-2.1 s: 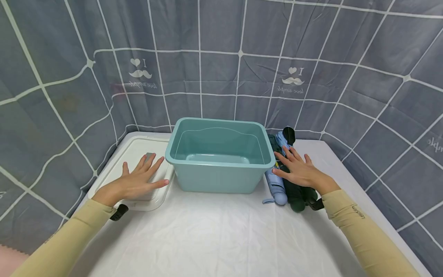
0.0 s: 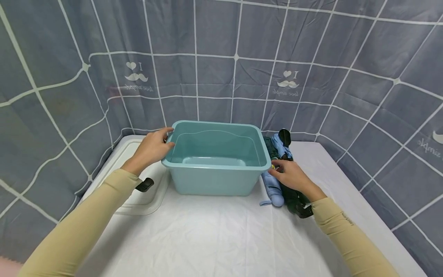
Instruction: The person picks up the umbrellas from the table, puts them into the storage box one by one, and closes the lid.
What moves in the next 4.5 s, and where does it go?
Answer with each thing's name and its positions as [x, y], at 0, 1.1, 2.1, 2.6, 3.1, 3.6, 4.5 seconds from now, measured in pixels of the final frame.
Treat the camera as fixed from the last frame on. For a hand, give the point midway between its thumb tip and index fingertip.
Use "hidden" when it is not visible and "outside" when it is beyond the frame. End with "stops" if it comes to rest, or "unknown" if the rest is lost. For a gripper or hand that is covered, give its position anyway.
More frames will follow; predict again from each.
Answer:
light blue folded umbrella: [273, 189] [273, 189] [270, 189] [269, 189] [269, 189] [270, 188] [278, 170]
right hand: [267, 167] [265, 170] [259, 175] [260, 178] [261, 177] [261, 174] [271, 158]

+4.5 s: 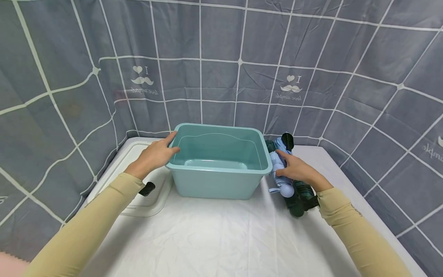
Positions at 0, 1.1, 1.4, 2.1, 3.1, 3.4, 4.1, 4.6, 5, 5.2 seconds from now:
light blue folded umbrella: [280, 173] [279, 146] [271, 142] [250, 139] [220, 144] [213, 144] [202, 149] [196, 151] [191, 153] [190, 154]
right hand: [274, 161] [272, 134] [263, 130] [240, 127] [210, 134] [202, 136] [193, 143] [187, 149] [182, 152] [183, 152]

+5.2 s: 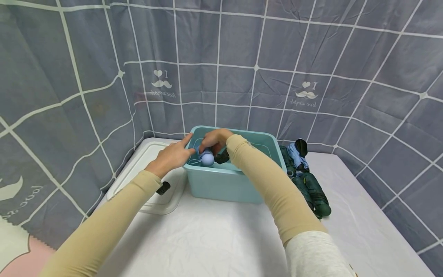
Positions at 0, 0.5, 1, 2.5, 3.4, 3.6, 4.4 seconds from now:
light blue folded umbrella: [205, 155] [201, 159] [198, 161] [207, 163] stops
right hand: [198, 154] [195, 157] [192, 156] [211, 150] [238, 146] [244, 147] [272, 147]

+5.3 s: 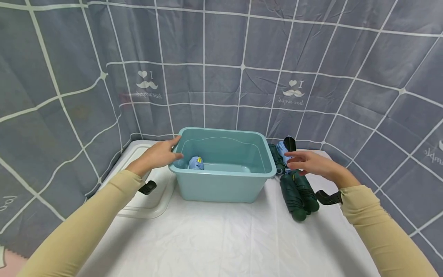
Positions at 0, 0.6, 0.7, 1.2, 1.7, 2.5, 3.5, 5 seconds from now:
dark green folded umbrella: [293, 197] [293, 197] [293, 197] [293, 197] [293, 197] [287, 196] [287, 197] [286, 185]
right hand: [283, 160] [285, 169] [285, 170] [287, 175] [285, 180] [282, 182] [280, 184] [283, 172]

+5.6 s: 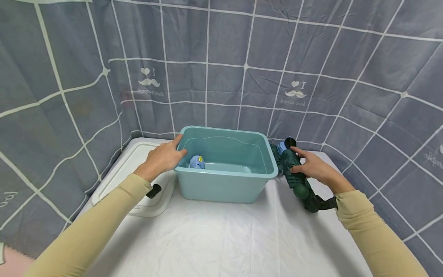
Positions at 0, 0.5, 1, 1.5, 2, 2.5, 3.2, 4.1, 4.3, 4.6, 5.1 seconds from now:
dark green folded umbrella: [293, 172] [290, 161] [280, 152] [268, 145] [255, 144] [240, 148] [223, 153] [217, 158] [216, 159] [215, 161] [212, 163]
right hand: [288, 159] [285, 146] [275, 137] [263, 130] [249, 131] [233, 136] [214, 142] [208, 155] [208, 157] [206, 158] [203, 159]

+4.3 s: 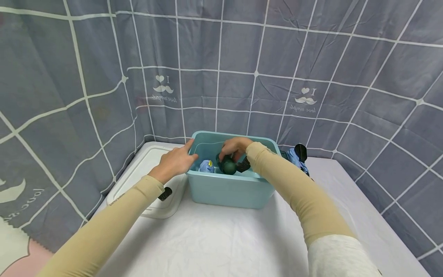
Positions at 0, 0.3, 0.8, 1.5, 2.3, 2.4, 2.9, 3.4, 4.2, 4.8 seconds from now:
dark green folded umbrella: [226, 163] [224, 165] [222, 167] stops
right hand: [217, 161] [216, 162] [213, 163] [214, 162] [221, 157] [223, 156] [237, 153] [253, 150] [278, 150] [290, 156]

